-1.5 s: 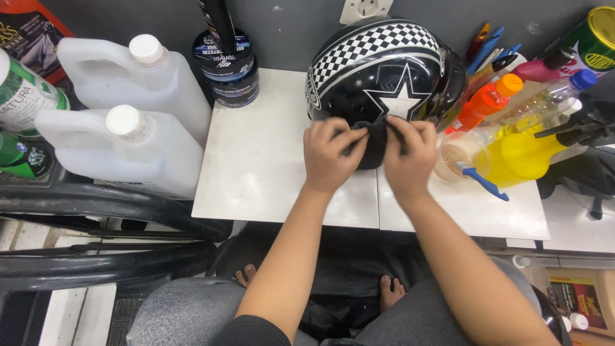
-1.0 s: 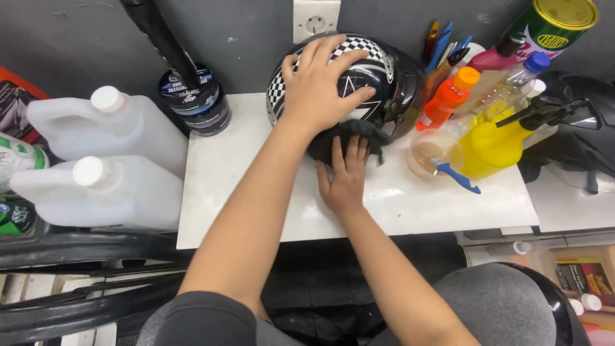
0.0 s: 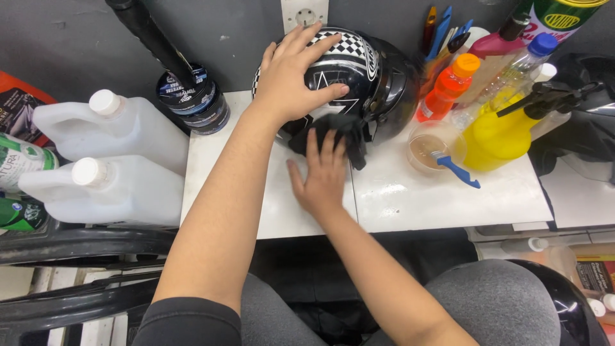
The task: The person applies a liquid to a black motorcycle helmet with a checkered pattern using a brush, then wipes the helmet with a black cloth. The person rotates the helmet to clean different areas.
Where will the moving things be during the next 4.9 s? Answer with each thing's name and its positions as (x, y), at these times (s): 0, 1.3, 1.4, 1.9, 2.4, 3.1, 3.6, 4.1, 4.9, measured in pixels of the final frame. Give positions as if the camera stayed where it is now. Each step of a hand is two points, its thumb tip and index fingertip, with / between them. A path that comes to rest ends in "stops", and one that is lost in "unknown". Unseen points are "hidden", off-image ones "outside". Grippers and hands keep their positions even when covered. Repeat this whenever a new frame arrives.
black helmet with checkered stripe and star: (336, 86) (335, 88) (332, 89) (330, 90) (324, 89) (328, 89) (328, 89) (326, 88) (321, 88)
black cloth: (333, 136) (345, 88) (341, 97) (331, 94) (320, 97) (311, 77) (306, 95) (297, 115) (308, 141)
left hand: (346, 88)/(340, 38) (317, 36)/(342, 36) (314, 38)/(340, 37) (307, 37)/(337, 37) (347, 98)/(339, 57) (357, 79)/(331, 40) (348, 101)/(342, 66) (325, 104)/(303, 72) (272, 129)/(254, 124)
right hand: (290, 162)/(312, 132) (328, 93)/(346, 55) (316, 116)/(336, 79) (303, 128)/(296, 93) (352, 104)/(350, 65) (357, 104)/(373, 60) (359, 104)/(373, 61) (358, 103)/(372, 61) (353, 103)/(366, 63)

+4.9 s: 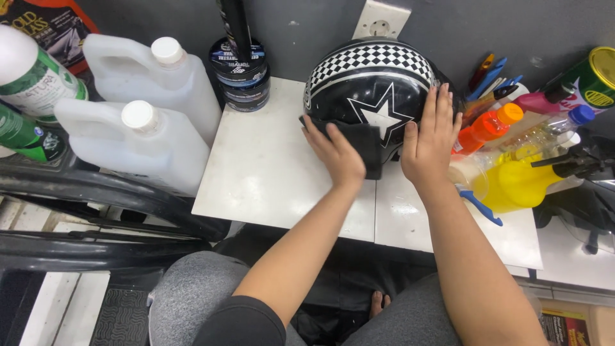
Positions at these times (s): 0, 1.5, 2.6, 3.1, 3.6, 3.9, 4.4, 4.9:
black cloth: (354, 144) (324, 134) (378, 143) (371, 143) (376, 156) (362, 161) (351, 170) (339, 176)
left hand: (326, 123)/(303, 114) (315, 125)/(301, 98) (398, 152)/(412, 134) (392, 154)/(408, 124) (354, 166)/(394, 108) (371, 136)/(388, 109) (373, 131)/(394, 109) (372, 130)/(394, 108)
right hand: (409, 121)/(431, 87) (405, 123)/(431, 88) (422, 123)/(440, 91) (409, 126)/(443, 97) (359, 171)/(383, 145) (355, 158)/(396, 154) (402, 154)/(399, 161) (392, 157)/(369, 135)

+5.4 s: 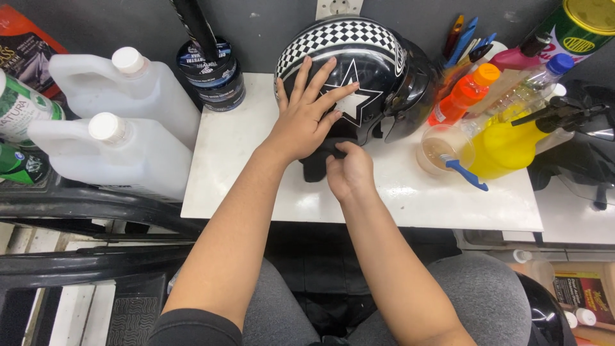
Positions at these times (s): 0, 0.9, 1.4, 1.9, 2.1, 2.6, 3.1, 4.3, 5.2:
black cloth: (322, 161) (331, 165) (339, 160) (319, 149) (300, 138) (313, 144) (299, 146) (278, 100) (274, 78)
left hand: (337, 110)/(357, 85) (310, 133)/(317, 151) (333, 141)/(326, 153) (326, 143)/(323, 138) (331, 144)/(313, 135) (339, 133)/(311, 131) (318, 126)/(292, 127) (290, 106)/(262, 92) (293, 88)/(282, 62)
right hand: (337, 145)/(338, 133) (346, 147)/(337, 146) (346, 142)/(348, 136) (362, 79)/(376, 45) (359, 82)/(365, 43) stops

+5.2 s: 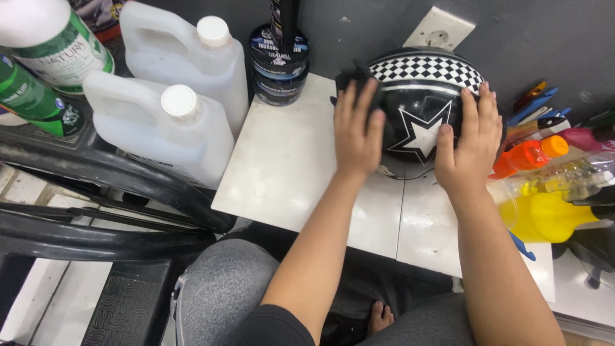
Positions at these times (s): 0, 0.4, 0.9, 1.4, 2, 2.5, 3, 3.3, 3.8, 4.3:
black cloth: (357, 96) (356, 116) (355, 120) (370, 136) (420, 116) (429, 105) (453, 74) (419, 129) (376, 143) (397, 148)
left hand: (377, 112)/(371, 81) (396, 141)/(387, 111) (386, 145)/(383, 116) (406, 159)/(407, 132) (453, 147)/(470, 123) (453, 145)/(476, 120) (478, 107)/(485, 84) (438, 161)/(465, 145) (411, 164)/(394, 138) (426, 172)/(445, 166)
right hand: (446, 125)/(466, 91) (444, 129)/(474, 90) (452, 138)/(478, 96) (466, 133)/(489, 96) (486, 129)/(493, 98) (491, 137)/(498, 108) (507, 134)/(514, 109) (495, 135)/(492, 108) stops

